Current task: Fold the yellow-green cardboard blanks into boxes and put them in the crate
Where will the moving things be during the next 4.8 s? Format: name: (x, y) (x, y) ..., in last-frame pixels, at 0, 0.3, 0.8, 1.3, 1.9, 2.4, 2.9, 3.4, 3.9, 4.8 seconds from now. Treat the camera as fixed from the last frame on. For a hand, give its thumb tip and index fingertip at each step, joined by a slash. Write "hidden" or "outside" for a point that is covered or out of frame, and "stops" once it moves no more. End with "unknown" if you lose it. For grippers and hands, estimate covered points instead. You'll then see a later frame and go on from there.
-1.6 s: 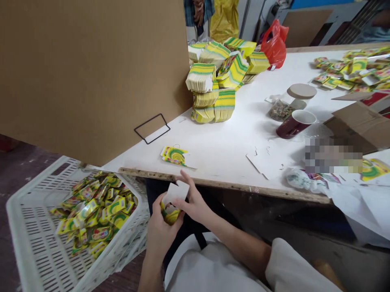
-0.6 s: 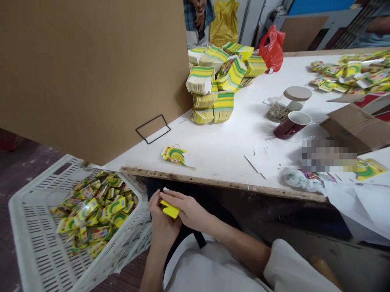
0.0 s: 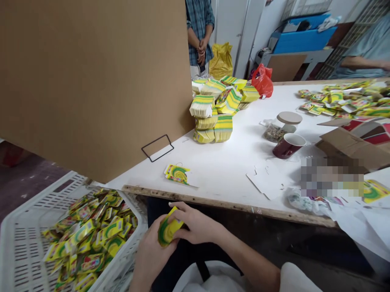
yellow-green cardboard box: (169, 227) (109, 232) (109, 232) (109, 232) (109, 232) (109, 232) (109, 232) (109, 232) hidden hidden
yellow-green cardboard box: (177, 174) (177, 174) (176, 175) (141, 237) (170, 217) (175, 229) (173, 223) (172, 226) (96, 255) (96, 255)
yellow-green cardboard box: hidden hidden hidden (177, 175) (177, 175) (177, 175) (177, 175) (177, 175) (176, 175) (146, 233)
left hand: (173, 236)/(168, 218) (122, 230)/(129, 226) (158, 222)/(158, 215) (131, 237)/(148, 226) (132, 240)/(142, 211) (180, 232)/(167, 214) (175, 232)/(164, 213) (179, 236)/(172, 218) (145, 225)/(149, 219) (139, 239)/(150, 225)
right hand: (172, 242)/(166, 223) (176, 191)/(179, 180) (185, 184)/(185, 177) (157, 264)/(163, 233) (182, 212)/(173, 221) (171, 226)/(165, 214) (179, 218)/(168, 200) (175, 239)/(169, 224) (185, 182)/(186, 177) (161, 244)/(163, 228)

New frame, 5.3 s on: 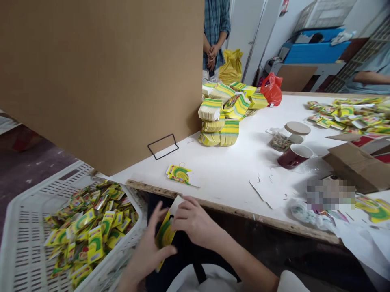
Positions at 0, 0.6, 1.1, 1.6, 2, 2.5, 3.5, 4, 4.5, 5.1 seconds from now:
yellow-green cardboard box: (168, 227) (177, 230) (171, 223) (157, 217) hidden hidden hidden hidden hidden hidden
yellow-green cardboard box: (179, 174) (179, 174) (179, 174) (179, 174) (179, 174) (160, 195) (171, 216) (174, 227) (171, 231) (171, 226)
left hand: (170, 238)/(161, 206) (179, 239)/(176, 220) (175, 231)/(169, 215) (158, 223)/(152, 213) (145, 220)/(151, 215) (148, 234)/(155, 208) (147, 232)/(148, 206) (182, 235)/(165, 214) unknown
right hand: (178, 222)/(172, 229) (169, 236)/(166, 208) (176, 226)/(167, 215) (175, 222)/(176, 198) (184, 180)/(187, 174) (177, 205)/(176, 198) (183, 213)/(174, 224) (174, 230)/(168, 212) (176, 230)/(161, 216) (174, 235)/(168, 219)

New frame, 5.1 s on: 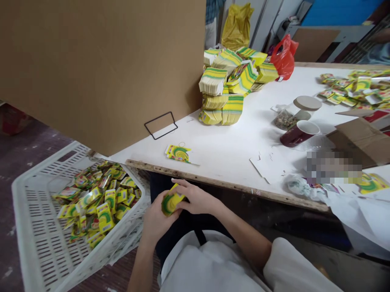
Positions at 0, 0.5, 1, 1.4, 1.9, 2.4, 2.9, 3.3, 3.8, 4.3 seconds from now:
yellow-green cardboard box: (178, 153) (177, 153) (150, 199) (161, 195) (172, 207) (183, 201) (175, 207) (173, 203) (174, 201) (112, 206)
left hand: (179, 209)/(171, 193) (152, 196)/(158, 191) (144, 201)/(154, 185) (162, 196)/(158, 192) (179, 219)/(167, 188) (187, 210)/(179, 195) (184, 208)/(168, 192) (180, 211)/(175, 195) (182, 209)/(173, 192) (145, 202)/(149, 198)
right hand: (175, 208)/(169, 195) (186, 161)/(187, 155) (171, 206)/(172, 200) (167, 211)/(172, 195) (181, 204)/(172, 211) (175, 200)/(171, 185) (180, 205)/(163, 195) (180, 205)/(172, 203) (179, 205)/(170, 191) (185, 160)/(187, 155)

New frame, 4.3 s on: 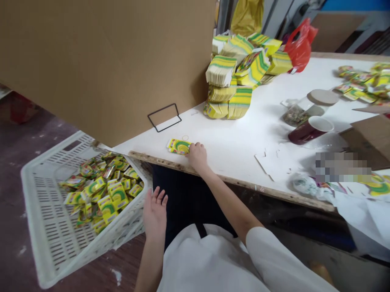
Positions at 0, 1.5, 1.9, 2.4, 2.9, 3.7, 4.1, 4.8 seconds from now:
yellow-green cardboard box: (180, 147) (168, 181) (176, 191) (186, 194) (181, 193) (131, 189) hidden hidden
yellow-green cardboard box: hidden (175, 148) (175, 148) (175, 148) (175, 148) (175, 148) (178, 148) (151, 199)
left hand: (147, 192)/(152, 189) (147, 189)/(151, 179) (188, 199)/(176, 179) (190, 201)/(184, 183) (188, 197)/(179, 179) (135, 192)/(139, 185) (158, 187)/(155, 183) (157, 193)/(156, 176)
right hand: (188, 153)/(191, 148) (183, 180)/(177, 181) (181, 193)/(189, 163) (186, 188)/(169, 179) (185, 191)/(172, 179) (182, 169)/(182, 160) (187, 156)/(189, 150) (174, 198)/(178, 194)

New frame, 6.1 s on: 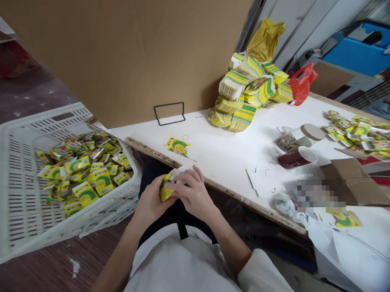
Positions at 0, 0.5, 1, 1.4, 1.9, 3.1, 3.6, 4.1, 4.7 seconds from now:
yellow-green cardboard box: (169, 186) (177, 189) (174, 184) (172, 191) (162, 186) (136, 176) hidden hidden hidden
yellow-green cardboard box: (178, 146) (178, 146) (178, 146) (178, 146) (178, 146) (178, 146) (176, 146) (151, 164) (146, 186)
left hand: (176, 196)/(168, 176) (182, 199)/(175, 176) (173, 194)/(169, 176) (175, 199)/(174, 182) (171, 195)/(164, 178) (137, 181)/(137, 173) (140, 177)/(142, 174) (148, 183)/(152, 170) (121, 186)/(146, 178)
right hand: (176, 188)/(168, 182) (176, 184)/(169, 169) (179, 185)/(170, 169) (176, 200)/(170, 192) (168, 189)/(163, 184) (175, 175)/(178, 164) (181, 154)/(185, 150) (168, 171)/(171, 167) (147, 206)/(158, 190)

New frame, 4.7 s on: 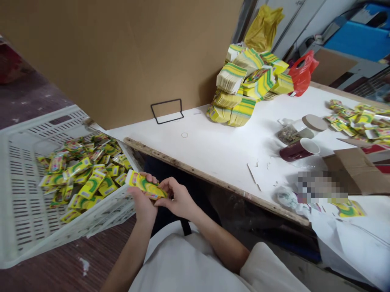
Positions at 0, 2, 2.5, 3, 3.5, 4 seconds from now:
yellow-green cardboard box: (146, 186) (201, 141) (191, 143) (181, 155) (186, 159) (186, 162)
right hand: (150, 205)/(159, 189) (197, 137)/(193, 136) (191, 156)/(180, 134) (183, 166)/(178, 158) (187, 167)/(182, 162) (189, 164)/(178, 141)

